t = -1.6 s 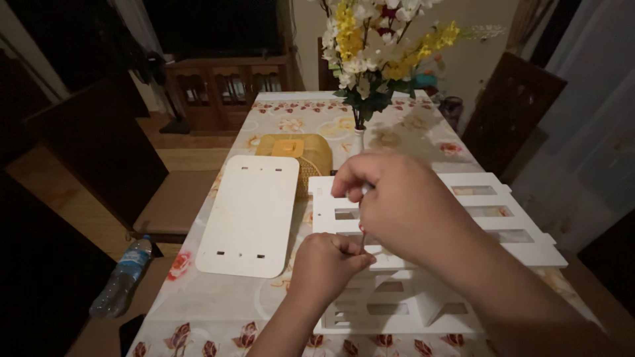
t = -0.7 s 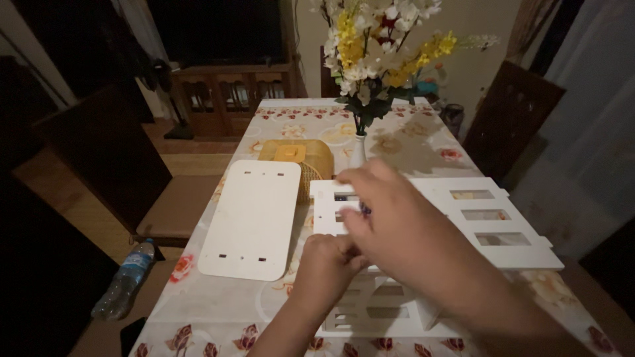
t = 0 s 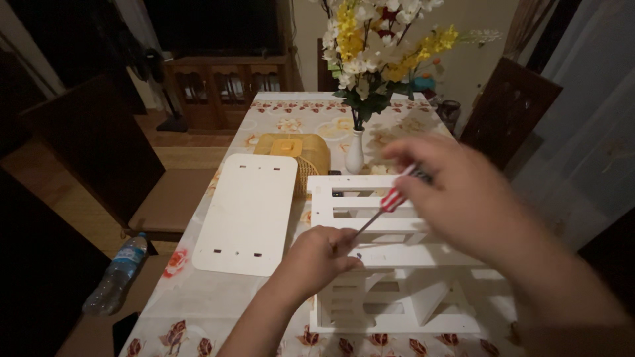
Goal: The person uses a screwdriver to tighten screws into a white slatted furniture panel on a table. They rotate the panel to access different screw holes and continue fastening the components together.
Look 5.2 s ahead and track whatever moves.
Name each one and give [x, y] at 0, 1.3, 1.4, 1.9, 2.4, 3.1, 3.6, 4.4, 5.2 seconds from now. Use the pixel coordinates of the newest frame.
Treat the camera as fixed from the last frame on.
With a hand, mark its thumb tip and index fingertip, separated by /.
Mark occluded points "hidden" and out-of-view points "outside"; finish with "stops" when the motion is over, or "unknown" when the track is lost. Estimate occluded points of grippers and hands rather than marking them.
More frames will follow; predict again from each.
red, white and blue screwdriver: [394, 198] [235, 351] outside outside [230, 305] [321, 159] [324, 159] [327, 169] [326, 173]
left hand: [355, 268]/[352, 245] [161, 356]/[156, 353] outside outside [162, 307]/[158, 294] [319, 209]/[318, 192] [325, 210]/[324, 196] [324, 212]/[323, 204] [325, 213]/[323, 210]
right hand: [397, 188]/[385, 170] [246, 354]/[239, 351] outside outside [218, 314]/[227, 291] [320, 139]/[320, 116] [322, 140]/[323, 116] [328, 117]/[330, 132] [315, 142]/[331, 149]

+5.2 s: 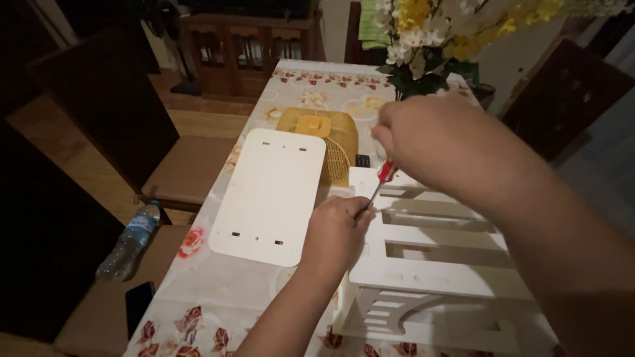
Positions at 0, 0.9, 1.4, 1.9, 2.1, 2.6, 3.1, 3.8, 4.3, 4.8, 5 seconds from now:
right hand: [378, 131]/[394, 139] [391, 145]/[391, 123] [369, 139]/[411, 116] [374, 149]/[339, 126] [375, 128]/[418, 114] [384, 148]/[347, 121] [398, 148]/[359, 137] [398, 153]/[369, 134] [377, 134]/[405, 135] [361, 137]/[364, 103] [384, 134]/[417, 144]

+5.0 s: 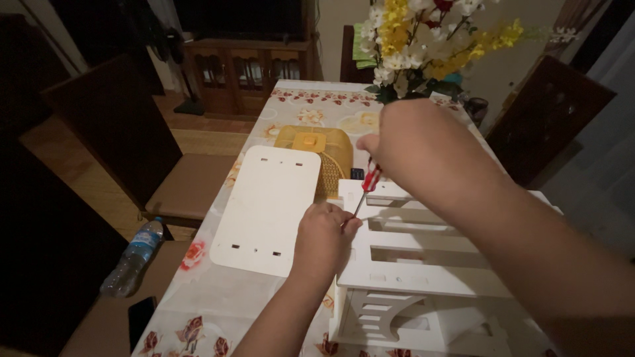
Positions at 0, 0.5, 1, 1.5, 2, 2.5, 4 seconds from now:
red, white and blue screwdriver: [371, 179] [358, 184] [364, 184] [369, 185] [365, 195] [363, 181] [365, 176]
left hand: [358, 223]/[352, 221] [357, 223]/[352, 222] [359, 223]/[353, 219] [360, 224]/[355, 224] [361, 223]/[353, 222] [359, 223]/[353, 222] [361, 216]/[362, 209]
right hand: [370, 150]/[401, 159] [366, 175]/[341, 150] [367, 172]/[355, 170] [373, 162]/[396, 177] [355, 157]/[358, 125] [365, 156]/[343, 154] [367, 150]/[350, 149]

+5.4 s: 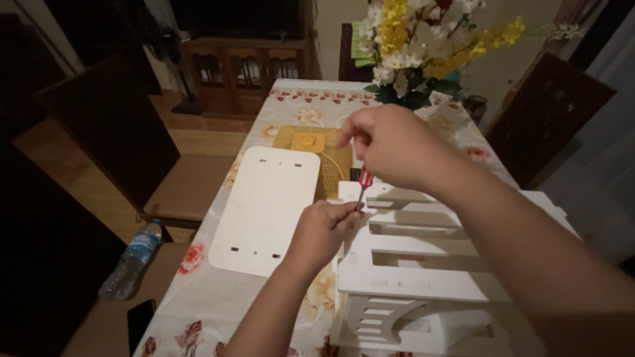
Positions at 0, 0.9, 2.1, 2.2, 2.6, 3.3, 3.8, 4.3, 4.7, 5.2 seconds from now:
left hand: [357, 217]/[360, 208] [366, 212]/[362, 205] [374, 210]/[368, 204] [373, 210]/[378, 202] [373, 209]/[364, 202] [369, 212]/[361, 206] [367, 223]/[363, 217] [368, 225]/[355, 220] [359, 182]/[368, 145] [380, 174]/[369, 155]
right hand: [369, 151]/[350, 147] [374, 159]/[348, 143] [368, 162]/[362, 137] [375, 164]/[350, 136] [368, 150]/[396, 148] [366, 154]/[384, 139] [370, 148]/[360, 129] [347, 141]/[362, 117] [364, 137]/[376, 121] [357, 128]/[382, 100]

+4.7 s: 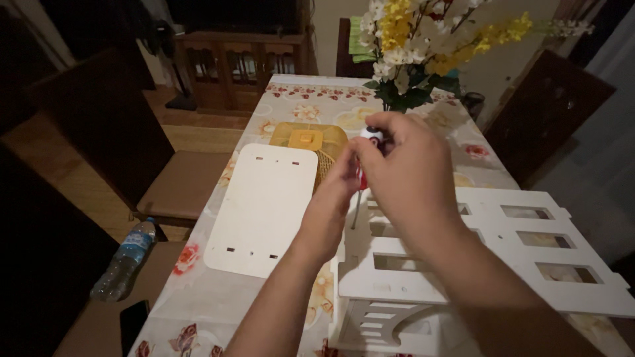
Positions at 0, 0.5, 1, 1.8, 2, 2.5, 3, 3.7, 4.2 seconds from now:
red, white and blue screwdriver: [363, 179] [360, 171] [368, 173] [374, 178] [379, 182] [363, 184] [368, 185] stops
left hand: [356, 186]/[365, 147] [378, 177]/[366, 157] [363, 217]/[363, 211] [368, 223]/[365, 216] [367, 225]/[366, 220] stops
right hand: [360, 140]/[373, 123] [353, 130]/[380, 100] [380, 139]/[363, 137] [372, 159]/[338, 139] [365, 149]/[399, 148] [353, 170]/[314, 134] [375, 174]/[351, 165] [385, 170]/[356, 163] [370, 159]/[379, 144]

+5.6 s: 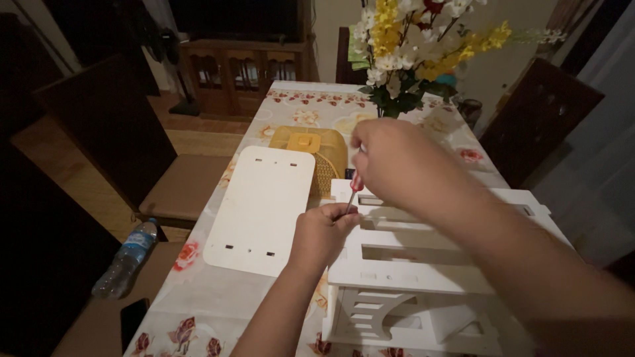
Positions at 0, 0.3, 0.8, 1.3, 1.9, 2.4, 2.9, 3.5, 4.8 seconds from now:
right hand: [357, 155]/[358, 148] [352, 165]/[327, 137] [356, 165]/[335, 163] [347, 148]/[357, 139] [349, 158]/[368, 147] [322, 147]/[338, 97] [351, 162]/[332, 154] [356, 184]/[343, 165] [350, 162]/[349, 158]

